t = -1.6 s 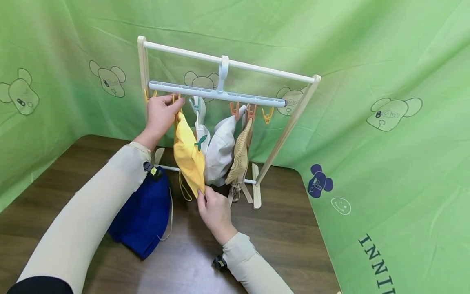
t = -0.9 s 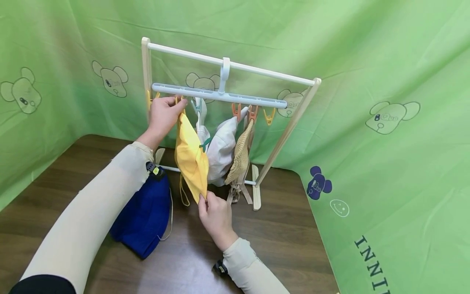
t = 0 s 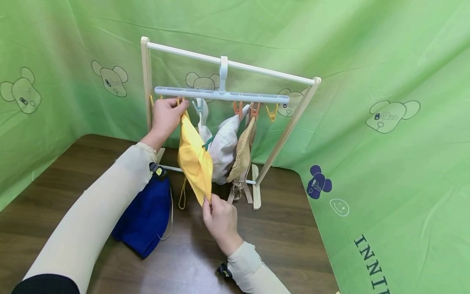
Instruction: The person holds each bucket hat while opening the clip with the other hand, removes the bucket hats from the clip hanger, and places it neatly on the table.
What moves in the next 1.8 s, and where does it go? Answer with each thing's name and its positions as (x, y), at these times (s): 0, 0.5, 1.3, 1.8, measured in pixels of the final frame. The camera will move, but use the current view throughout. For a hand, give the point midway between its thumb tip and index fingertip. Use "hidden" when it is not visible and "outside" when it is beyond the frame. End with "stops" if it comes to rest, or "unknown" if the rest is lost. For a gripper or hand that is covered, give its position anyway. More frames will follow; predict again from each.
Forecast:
yellow bucket hat: (195, 159) (196, 160) (198, 162) (191, 170)

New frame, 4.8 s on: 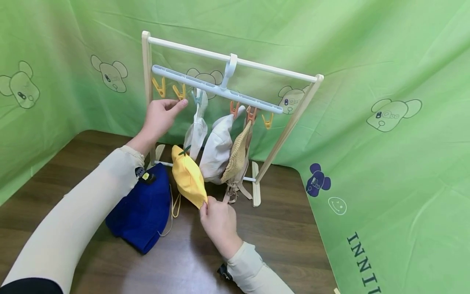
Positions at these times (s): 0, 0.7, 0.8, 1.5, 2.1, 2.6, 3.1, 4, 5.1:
yellow bucket hat: (188, 177) (187, 178) (185, 178) (169, 178) (184, 179) (165, 178) (162, 181) (170, 188) (166, 199)
left hand: (197, 102) (190, 114) (188, 116) (175, 127) (166, 134) (164, 137) stops
right hand: (219, 206) (217, 206) (214, 207) (200, 210) (214, 208) (192, 216) (180, 222) (181, 233) (184, 221)

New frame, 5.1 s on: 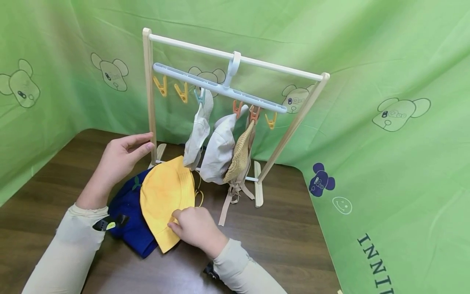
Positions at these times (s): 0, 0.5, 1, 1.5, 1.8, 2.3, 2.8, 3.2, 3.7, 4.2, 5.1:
small white bucket hat: (198, 131) (198, 131) (198, 131) (198, 131) (198, 131) (198, 131) (198, 131) (198, 131) (199, 131) (200, 137) (202, 142)
left hand: (165, 140) (167, 142) (171, 142) (173, 143) (174, 144) (175, 145) (177, 147) (183, 151) (190, 155) (196, 132) (210, 103)
right hand: (186, 222) (186, 204) (192, 190) (198, 182) (200, 177) (199, 169) (203, 163) (204, 157) (202, 161) (205, 166) (209, 174)

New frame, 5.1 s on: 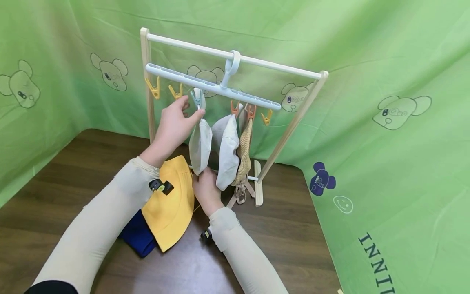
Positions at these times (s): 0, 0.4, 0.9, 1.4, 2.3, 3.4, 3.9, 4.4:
small white bucket hat: (201, 141) (202, 142) (203, 143) (204, 141) (208, 142) (210, 142) stops
light blue clip hanger: (217, 89) (218, 89) (219, 89) (221, 90) (223, 90) (227, 91) stops
left hand: (209, 102) (215, 100) (216, 92) (219, 93) (219, 99) (222, 97) (224, 100) (222, 103)
right hand: (208, 173) (210, 174) (211, 174) (213, 175) (220, 175) (225, 175) (227, 177) (227, 179)

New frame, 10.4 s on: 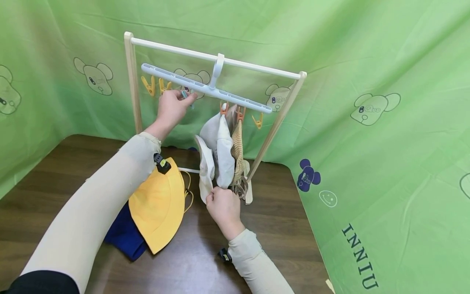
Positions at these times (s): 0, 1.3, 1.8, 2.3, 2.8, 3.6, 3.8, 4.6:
small white bucket hat: (206, 167) (203, 171) (203, 171) (203, 171) (202, 173) (193, 173) (190, 175) (182, 182)
left hand: (206, 99) (205, 102) (201, 104) (198, 116) (189, 135) (171, 148) (168, 149) (165, 154)
right hand: (226, 199) (226, 200) (226, 200) (227, 201) (227, 202) (215, 205) (211, 207) (197, 212)

